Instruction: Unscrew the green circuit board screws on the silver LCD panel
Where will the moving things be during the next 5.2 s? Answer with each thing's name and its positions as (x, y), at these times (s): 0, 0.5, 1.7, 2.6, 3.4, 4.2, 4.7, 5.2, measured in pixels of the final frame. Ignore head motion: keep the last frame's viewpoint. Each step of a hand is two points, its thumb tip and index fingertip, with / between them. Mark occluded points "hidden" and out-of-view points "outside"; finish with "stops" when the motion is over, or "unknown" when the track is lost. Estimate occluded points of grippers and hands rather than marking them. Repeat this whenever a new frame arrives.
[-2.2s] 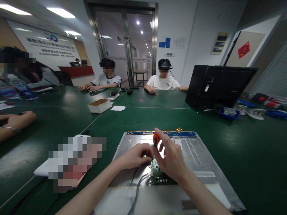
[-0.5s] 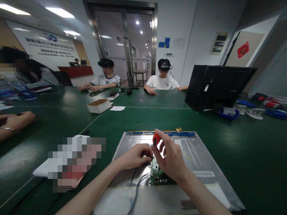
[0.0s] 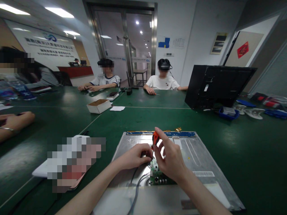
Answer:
right hand: (156, 148)/(155, 129) (155, 148)/(155, 130) (155, 147)/(156, 131) (155, 147)/(155, 131) (158, 146)/(156, 132) (157, 146)/(153, 131) (157, 145)/(160, 134) (158, 145)/(154, 131)

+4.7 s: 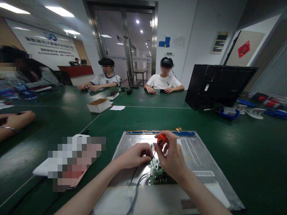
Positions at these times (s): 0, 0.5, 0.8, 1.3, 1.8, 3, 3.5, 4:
right hand: (157, 145)/(160, 134) (158, 145)/(154, 130) (157, 144)/(156, 133) (157, 144)/(160, 134) (158, 144)/(156, 132) (157, 145)/(161, 132) (158, 145)/(156, 129) (157, 145)/(155, 132)

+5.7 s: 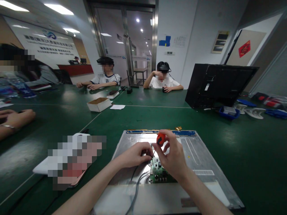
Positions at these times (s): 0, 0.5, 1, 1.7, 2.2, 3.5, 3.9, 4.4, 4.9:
right hand: (157, 144)/(158, 132) (158, 143)/(155, 132) (157, 144)/(161, 135) (157, 145)/(157, 131) (157, 144)/(156, 135) (155, 144)/(158, 131) (158, 144)/(153, 131) (156, 144)/(161, 133) (158, 143)/(155, 128)

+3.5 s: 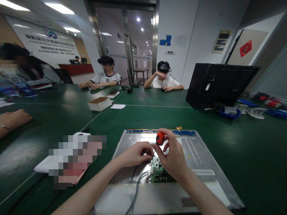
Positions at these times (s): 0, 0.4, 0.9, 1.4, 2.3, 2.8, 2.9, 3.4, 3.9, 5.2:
right hand: (156, 144)/(158, 131) (159, 143)/(154, 130) (157, 144)/(161, 133) (158, 143)/(155, 127) (160, 143)/(159, 125) (158, 141)/(158, 126) (159, 142)/(159, 125) (158, 141)/(158, 128) (158, 142)/(158, 129) (157, 144)/(160, 130)

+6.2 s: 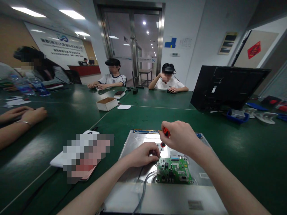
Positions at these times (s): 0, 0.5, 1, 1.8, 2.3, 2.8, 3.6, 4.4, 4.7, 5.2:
right hand: (161, 132)/(165, 133) (162, 139)/(163, 137) (163, 140)/(162, 137) (160, 140)/(163, 138) (162, 140)/(161, 137) (163, 139)/(161, 137) (158, 140)/(161, 136) (163, 140)/(159, 134) (160, 138)/(160, 134) (159, 139)/(161, 137)

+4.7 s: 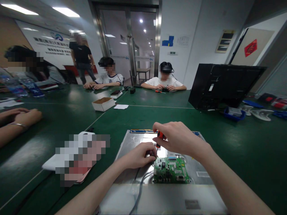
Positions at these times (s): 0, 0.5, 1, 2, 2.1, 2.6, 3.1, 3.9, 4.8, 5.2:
orange and black screwdriver: (160, 139) (160, 138) (160, 139) (159, 140) (159, 140) (159, 139) (159, 139) (159, 139) (167, 130) (168, 130)
left hand: (153, 159)/(155, 159) (153, 159)/(156, 159) (153, 159)/(155, 159) (153, 159)/(155, 160) (154, 159)/(155, 160) (154, 159)/(156, 160) (154, 159)/(155, 159) (154, 159)/(155, 160) (150, 146)/(152, 147) (152, 149)/(153, 150)
right hand: (156, 138)/(157, 134) (155, 139)/(157, 137) (157, 139)/(157, 136) (159, 140)/(155, 136) (157, 141)/(156, 136) (157, 142)/(156, 137) (158, 140)/(156, 135) (156, 140)/(157, 136) (163, 131)/(165, 126) (164, 131)/(166, 127)

